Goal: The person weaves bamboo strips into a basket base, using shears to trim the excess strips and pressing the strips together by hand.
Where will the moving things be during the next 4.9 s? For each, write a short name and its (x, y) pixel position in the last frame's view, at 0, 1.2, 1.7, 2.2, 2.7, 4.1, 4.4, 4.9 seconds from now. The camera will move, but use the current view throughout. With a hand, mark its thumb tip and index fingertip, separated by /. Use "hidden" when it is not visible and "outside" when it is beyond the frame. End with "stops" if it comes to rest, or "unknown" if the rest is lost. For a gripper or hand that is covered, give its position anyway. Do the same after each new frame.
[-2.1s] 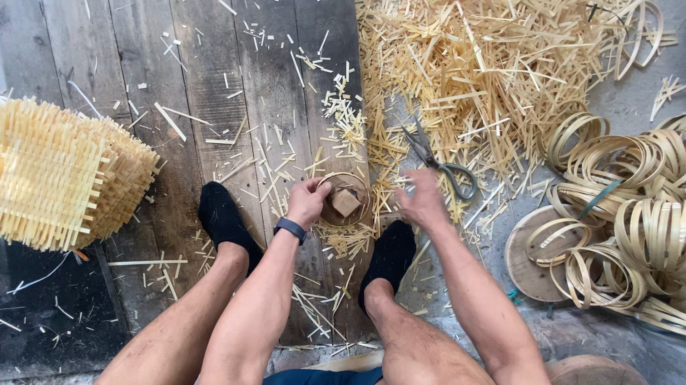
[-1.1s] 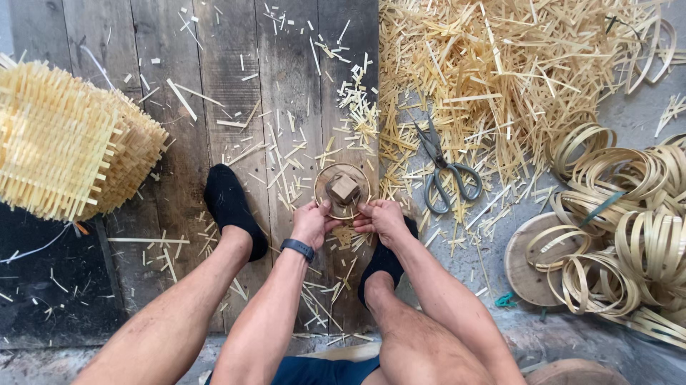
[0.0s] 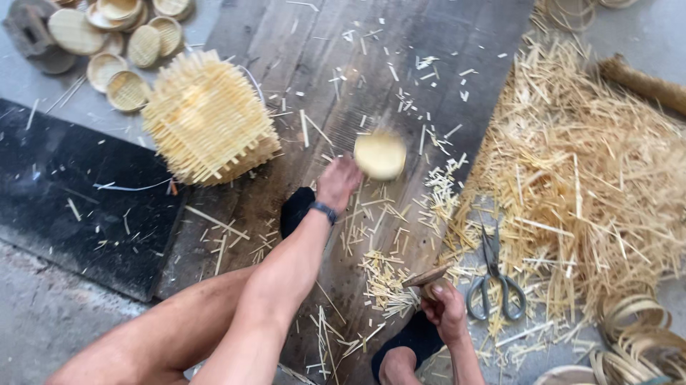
round wooden mold with handle: (427, 280) (402, 253) hidden hidden hidden hidden hidden hidden
small round woven bamboo tray: (379, 155) hidden hidden outside stops
woven bamboo mat: (202, 112) (388, 192) (408, 236) (400, 238) (397, 234) (431, 245) stops
bamboo rim ring: hidden hidden hidden hidden hidden (535, 299) (519, 247) (513, 303)
left hand: (355, 173)/(348, 171) (368, 229)/(390, 212) (396, 276)/(410, 251) (379, 239)/(372, 235) (376, 234)/(371, 231) (512, 257)/(534, 273) (461, 192)/(477, 226) (486, 230)/(505, 228)
right hand: (439, 286)/(427, 286) (420, 244)/(416, 241) (429, 252)/(432, 247) (425, 255)/(431, 249) (438, 254)/(451, 245) (600, 309)/(609, 285) (601, 273)/(582, 243) (537, 259)/(536, 233)

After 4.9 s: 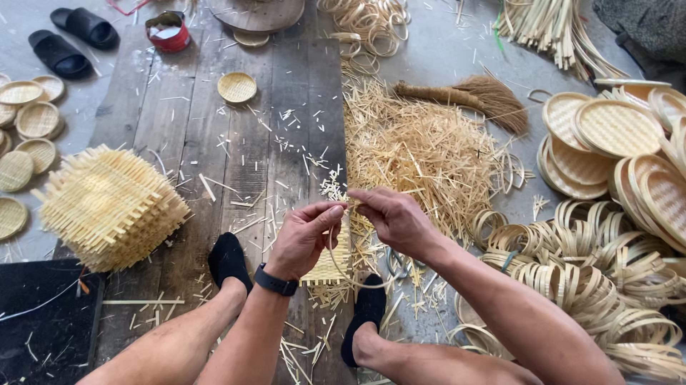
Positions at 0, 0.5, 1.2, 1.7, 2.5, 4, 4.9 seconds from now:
bamboo rim ring: (367, 246) (346, 253) (311, 222) (320, 226) (320, 234) (309, 260) (308, 261)
left hand: (329, 209)/(340, 204) (314, 184)/(319, 229) (277, 183)/(290, 189) (296, 196)/(304, 211) (298, 206)/(296, 218) (285, 259)/(283, 257) (283, 262)/(281, 257)
right hand: (360, 209)/(353, 196) (328, 223)/(327, 218) (318, 255)/(321, 249) (346, 193)/(353, 211) (347, 199)/(357, 221) (331, 252)/(332, 249) (327, 258)/(331, 255)

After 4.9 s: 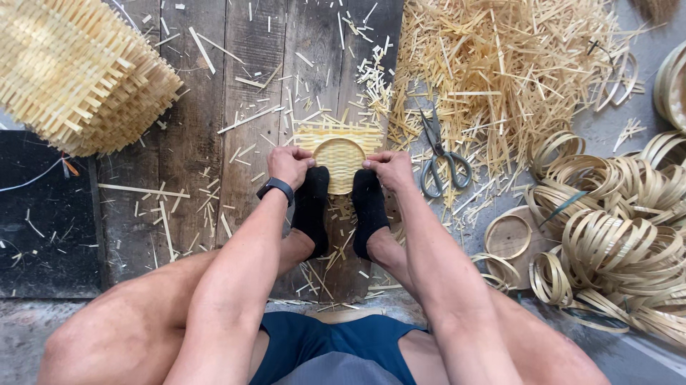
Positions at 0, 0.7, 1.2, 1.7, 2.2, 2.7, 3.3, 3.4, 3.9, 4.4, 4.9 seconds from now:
metal shears: (439, 155) (439, 155) (439, 155) (439, 155) (433, 172) (416, 209) (413, 187) (414, 186) (419, 182) (412, 176) (404, 176)
round wooden mold with handle: hidden hidden hidden (348, 144) (353, 154) (367, 159) (375, 162) stops
woven bamboo mat: (339, 157) (346, 167) (341, 177) (363, 148) (361, 160) (367, 158) (374, 164) stops
bamboo rim ring: (340, 165) (343, 167) (341, 179) (347, 167) (353, 154) (365, 156) (372, 162) stops
left hand: (310, 162)/(308, 155) (342, 138)/(340, 137) (337, 150)/(336, 151) (349, 159)/(357, 154) (350, 174)/(361, 144) (374, 168)/(360, 149) (380, 177)/(374, 152) (377, 180)/(378, 153) (383, 184)/(384, 157) (371, 181)/(385, 155) (376, 176)/(387, 158)
right hand: (363, 164)/(368, 160) (335, 188)/(330, 199) (357, 161)/(360, 168) (490, 170)/(495, 168) (433, 204)/(449, 190) (405, 218)/(423, 209) (426, 187)/(432, 189) (434, 191)/(440, 188) (428, 191)/(443, 185) (422, 187)/(441, 184) (426, 187)/(432, 182)

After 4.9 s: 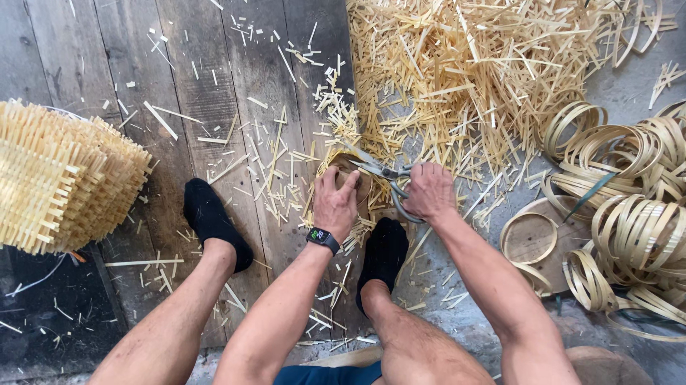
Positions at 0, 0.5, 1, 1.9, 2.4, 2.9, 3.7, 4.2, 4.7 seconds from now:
metal shears: (390, 178) (397, 179) (403, 182) (448, 162) stops
round wooden mold with handle: (345, 178) (336, 181) (344, 184) (349, 194) (349, 194) (349, 194) (376, 213) (340, 207) (335, 204)
woven bamboo mat: (345, 179) (339, 181) (344, 183) (349, 193) (352, 203) (343, 192) (302, 175) hidden hidden
bamboo rim ring: (344, 179) (338, 181) (343, 183) (349, 191) (352, 201) (343, 191) (302, 175) hidden hidden
woven bamboo mat: (34, 180) (34, 180) (34, 180) (34, 180) (34, 180) (34, 180) (34, 180) (34, 180) outside
left hand: (351, 191)/(356, 171) (348, 194)/(338, 167) (350, 196)/(333, 166) (339, 179)/(332, 168) (339, 182)/(334, 179) (325, 200)/(331, 200) (281, 174)/(278, 173) (332, 192)/(327, 185) (66, 211)/(61, 216)
right hand: (415, 186)/(420, 178) (419, 182)/(426, 179) (421, 189)/(433, 183) (378, 186)/(384, 174) (372, 185)/(372, 189) (365, 196)/(367, 200) (388, 205)/(385, 210) (353, 204)/(341, 202) (351, 207)/(348, 210)

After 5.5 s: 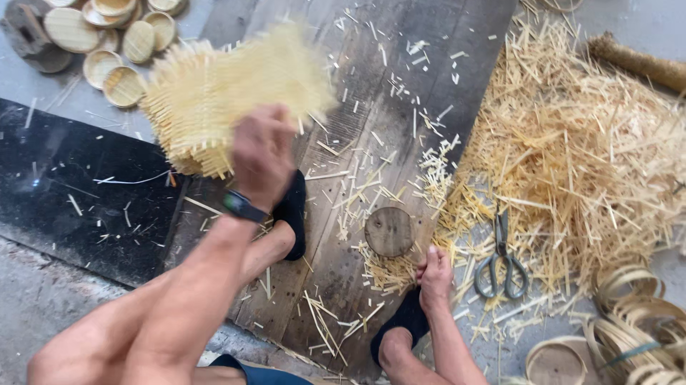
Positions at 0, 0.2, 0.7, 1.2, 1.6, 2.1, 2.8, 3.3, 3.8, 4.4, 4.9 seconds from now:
woven bamboo mat: (281, 80) (396, 206) (395, 220) (388, 233) (391, 232) stops
bamboo rim ring: (555, 364) (555, 364) (555, 364) (555, 364) (555, 364) (555, 364) (578, 374) outside (487, 315) (424, 327) (436, 295)
pale woven bamboo mat: (252, 91) (288, 116) stops
left hand: (285, 125)/(285, 128) (384, 240)/(388, 235) (388, 254)/(383, 234) (370, 219)/(362, 207) (369, 230)/(364, 219) (366, 228)/(361, 216) (376, 200)/(361, 177) (403, 203)/(394, 188) (455, 271)/(459, 275) (427, 231)/(411, 274) (419, 234)/(420, 251)
right hand: (432, 247)/(424, 249) (446, 239)/(426, 235) (425, 241)/(421, 247) (412, 245)/(421, 236) (413, 244)/(422, 236) (415, 243)/(427, 234) (551, 353)/(563, 359) (574, 377)/(574, 377) (479, 282)/(494, 276) (429, 283)/(426, 272) (475, 258)/(456, 269)

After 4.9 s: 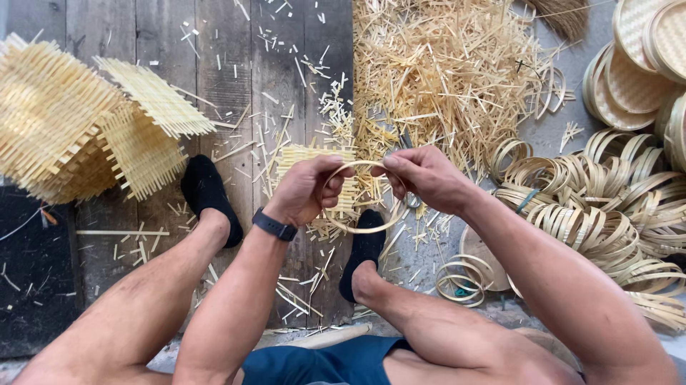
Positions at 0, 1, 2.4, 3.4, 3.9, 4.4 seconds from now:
bamboo rim ring: (362, 197) (333, 190) (309, 180) (313, 179) (306, 180) (315, 175)
left hand: (331, 156)/(338, 172) (304, 153)/(311, 170) (284, 180)/(277, 183) (287, 175)/(281, 170) (282, 173)/(276, 173) (321, 158)/(319, 150)
right hand: (385, 158)/(374, 176) (369, 154)/(371, 179) (333, 182)/(340, 180) (340, 174)/(343, 172) (332, 175)/(336, 174) (308, 200)/(306, 214)

